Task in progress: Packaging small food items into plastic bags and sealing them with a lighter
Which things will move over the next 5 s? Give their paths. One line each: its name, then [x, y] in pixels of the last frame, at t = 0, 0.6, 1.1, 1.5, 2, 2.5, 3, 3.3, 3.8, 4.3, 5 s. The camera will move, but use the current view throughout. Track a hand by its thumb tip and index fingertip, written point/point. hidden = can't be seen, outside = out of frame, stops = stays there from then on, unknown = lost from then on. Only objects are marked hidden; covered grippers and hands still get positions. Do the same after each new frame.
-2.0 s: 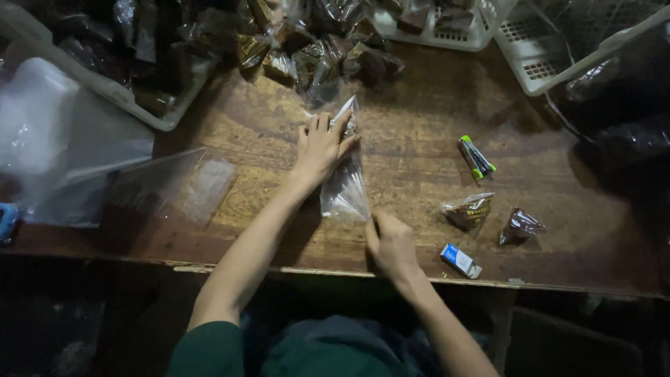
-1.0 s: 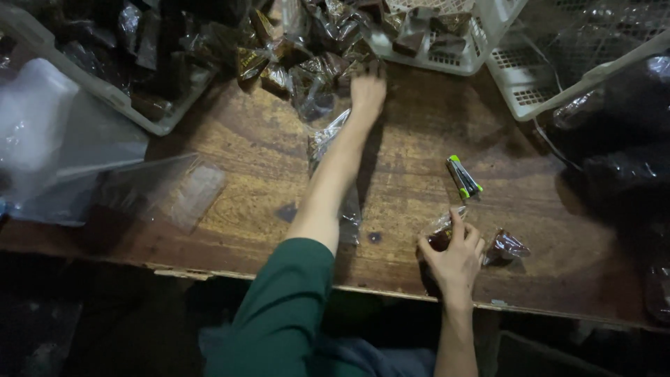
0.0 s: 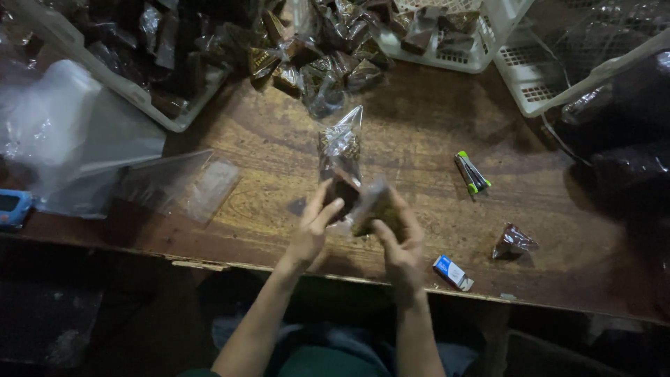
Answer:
long clear plastic bag: [341, 162] [343, 168] [341, 170] [338, 170] [336, 166] [332, 164] [322, 161] [308, 171] [321, 177] stops
wrapped brown triangular snack: [374, 212] [410, 217] [374, 248] [351, 219] [360, 210] [350, 192] [335, 181] hidden hidden hidden hidden
wrapped brown triangular snack: [325, 96] [325, 96] [325, 96] [325, 96] [325, 96] [325, 96] [325, 96] [325, 96] [331, 81] [415, 211] [434, 215]
left hand: [340, 199]/[341, 177] [344, 230]/[341, 187] [340, 215]/[348, 204] [334, 218]/[330, 206] [342, 225]/[340, 219] [345, 226]/[340, 218] [354, 238]/[352, 229] [356, 247]/[355, 236] [350, 108]/[333, 77] [401, 214]/[414, 177] [390, 219]/[402, 187]
right hand: [377, 223]/[387, 187] [400, 232]/[424, 197] [374, 256]/[362, 233] [354, 215]/[359, 199] [366, 205]/[366, 191] [359, 194]/[363, 185] [341, 195]/[348, 188] [333, 200]/[335, 191] [413, 215]/[406, 208] [407, 214]/[425, 193] [451, 203]/[434, 209]

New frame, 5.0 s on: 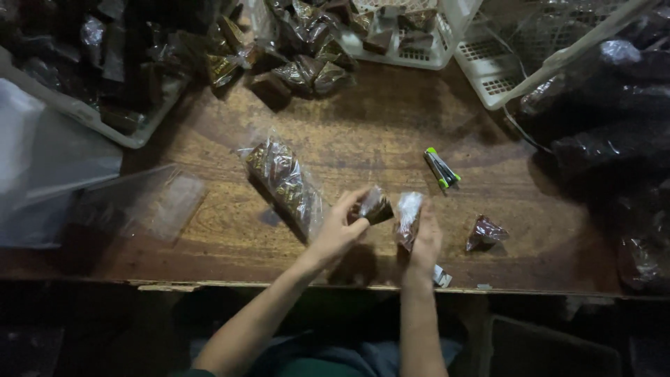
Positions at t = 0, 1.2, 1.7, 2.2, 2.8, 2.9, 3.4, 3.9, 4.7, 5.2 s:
long clear plastic bag: [288, 191] [295, 189] [294, 190] [294, 184] [299, 184] [300, 183] [303, 174] [300, 178] [304, 172] [308, 181]
wrapped brown triangular snack: [408, 218] [402, 221] [361, 243] [350, 226] [339, 209] [337, 206] hidden hidden hidden hidden
left hand: [365, 225]/[375, 192] [338, 239]/[335, 207] [344, 235]/[341, 212] [333, 235]/[330, 196] [335, 226]/[344, 199] [336, 226]/[346, 201] [317, 205]/[330, 194] [287, 225]/[298, 215] [174, 47]/[152, 23] [281, 81]/[264, 63]
right hand: [424, 204]/[408, 211] [401, 229]/[401, 199] [346, 262]/[358, 214] [336, 207]/[337, 211] [355, 224]/[360, 214] [354, 215]/[357, 209] [339, 247]/[344, 252] [297, 212]/[301, 164] [344, 246]/[322, 215] [330, 235]/[324, 217]

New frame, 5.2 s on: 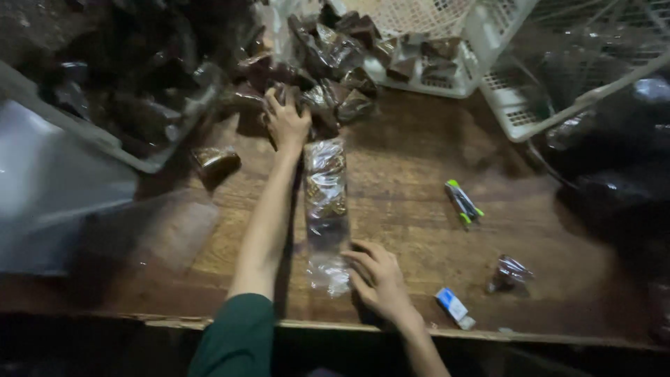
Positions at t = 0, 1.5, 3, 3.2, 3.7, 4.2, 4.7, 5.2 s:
wrapped brown triangular snack: hidden [333, 281] [426, 286] [426, 286] [344, 288] [356, 272] [348, 261] [348, 243]
wrapped brown triangular snack: [283, 103] [289, 254] hidden hidden hidden hidden hidden hidden
left hand: [299, 105]/[283, 86] [293, 266]/[292, 244] [334, 284]/[346, 268] [367, 283]/[378, 267] [345, 280]/[347, 276] [346, 295]/[336, 304] [353, 306]/[343, 312] [361, 317]/[346, 322]
right hand: [349, 273]/[343, 254] [336, 293]/[334, 268] [437, 303]/[419, 273] [425, 306]/[412, 275] [348, 302]/[339, 286] [357, 267]/[355, 260] [354, 270]/[349, 263] [354, 271]/[350, 255]

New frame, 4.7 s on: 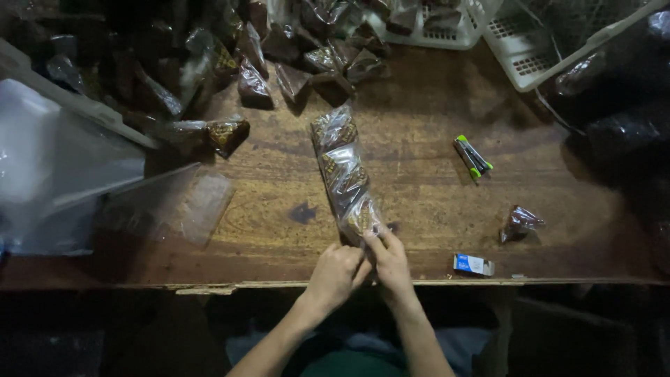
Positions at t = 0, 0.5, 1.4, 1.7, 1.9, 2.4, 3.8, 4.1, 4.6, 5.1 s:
long clear plastic bag: [344, 176] [350, 179] [407, 240] [436, 261] [424, 252] [421, 238] [348, 180] [346, 188] [349, 195] [348, 198]
wrapped brown triangular snack: [362, 218] [361, 200] hidden hidden hidden hidden hidden hidden hidden hidden
left hand: [370, 260]/[361, 267] [379, 269]/[365, 275] [424, 265]/[432, 236] [431, 267]/[441, 243] [420, 246]/[433, 228] [422, 249]/[426, 239] [357, 224]/[357, 231] [348, 238]/[351, 243] [358, 252]/[358, 243] [355, 251]/[347, 230]
right hand: [369, 226]/[363, 220] [369, 227]/[364, 212] [480, 233]/[476, 200] [509, 324]/[470, 315] [487, 322]/[444, 311] [451, 268]/[430, 226] [360, 189]/[381, 200] [356, 251]/[349, 219] [368, 245]/[373, 231] [366, 255]/[358, 242]

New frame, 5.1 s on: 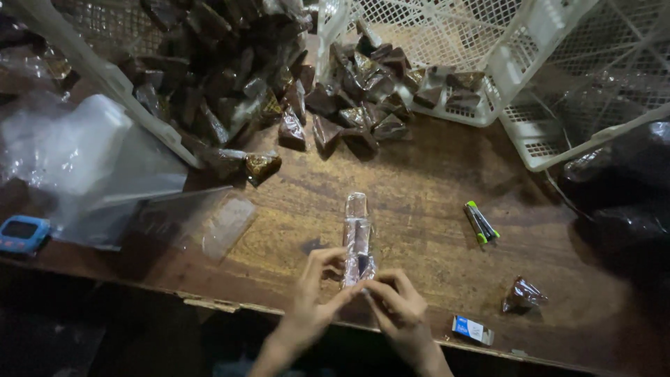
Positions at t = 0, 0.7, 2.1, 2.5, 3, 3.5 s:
long clear plastic bag: [358, 239] [363, 229] [360, 208] [362, 204] [363, 207] [325, 207]
green and metal stapler: [482, 223] [473, 225] [416, 225] [451, 212] [428, 219] [408, 228]
left hand: [356, 288]/[352, 268] [370, 258]/[368, 255] [387, 242]/[388, 234] [380, 227]/[379, 222] [399, 236]/[396, 231] [321, 211]/[263, 184]
right hand: [366, 295]/[361, 281] [462, 229]/[476, 223] [416, 210]/[406, 235] [472, 197]/[446, 211] [451, 199]/[422, 225] [391, 226]/[402, 235]

